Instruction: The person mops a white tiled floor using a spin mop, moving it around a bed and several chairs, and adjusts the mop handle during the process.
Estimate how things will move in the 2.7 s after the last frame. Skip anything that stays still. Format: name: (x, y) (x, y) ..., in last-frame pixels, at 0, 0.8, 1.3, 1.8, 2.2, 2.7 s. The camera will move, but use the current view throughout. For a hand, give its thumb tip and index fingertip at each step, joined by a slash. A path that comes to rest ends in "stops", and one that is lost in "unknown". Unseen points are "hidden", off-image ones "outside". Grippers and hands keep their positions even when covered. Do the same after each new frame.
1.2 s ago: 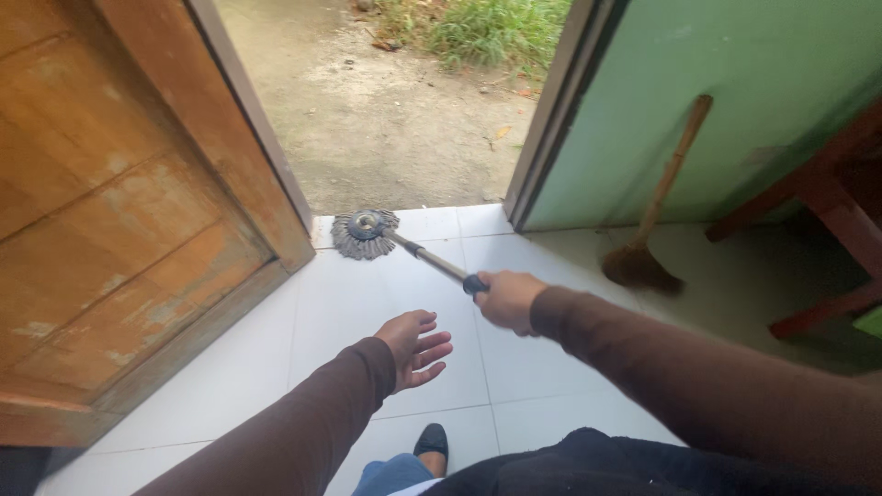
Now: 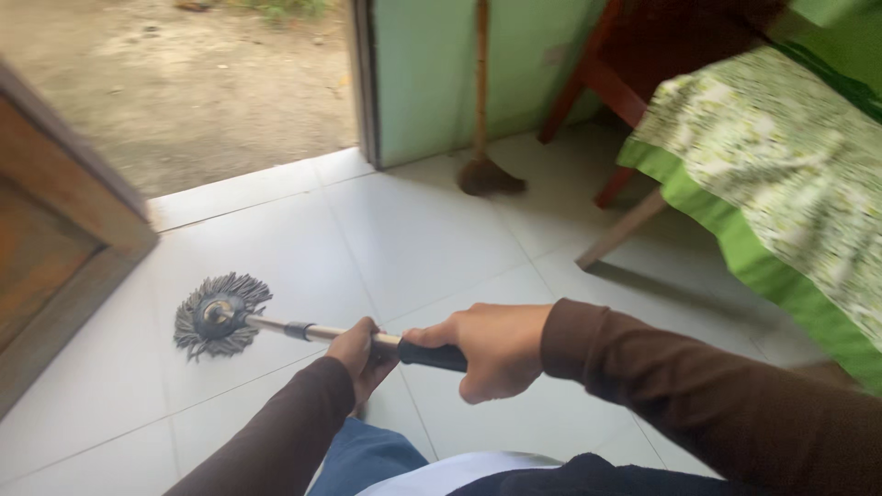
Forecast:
spin mop with grey head: (298, 331) (253, 287) (299, 184) (399, 154) (394, 159) (301, 278)
left hand: (375, 329)/(386, 334) (347, 267)/(357, 278) (368, 214)/(370, 223) (453, 194)/(441, 202) (439, 209)/(432, 216) (366, 289)/(368, 303)
right hand: (474, 386)/(404, 335) (402, 240)/(356, 228) (391, 206)/(381, 185) (431, 194)/(442, 213) (417, 224)/(419, 206) (416, 364)/(389, 326)

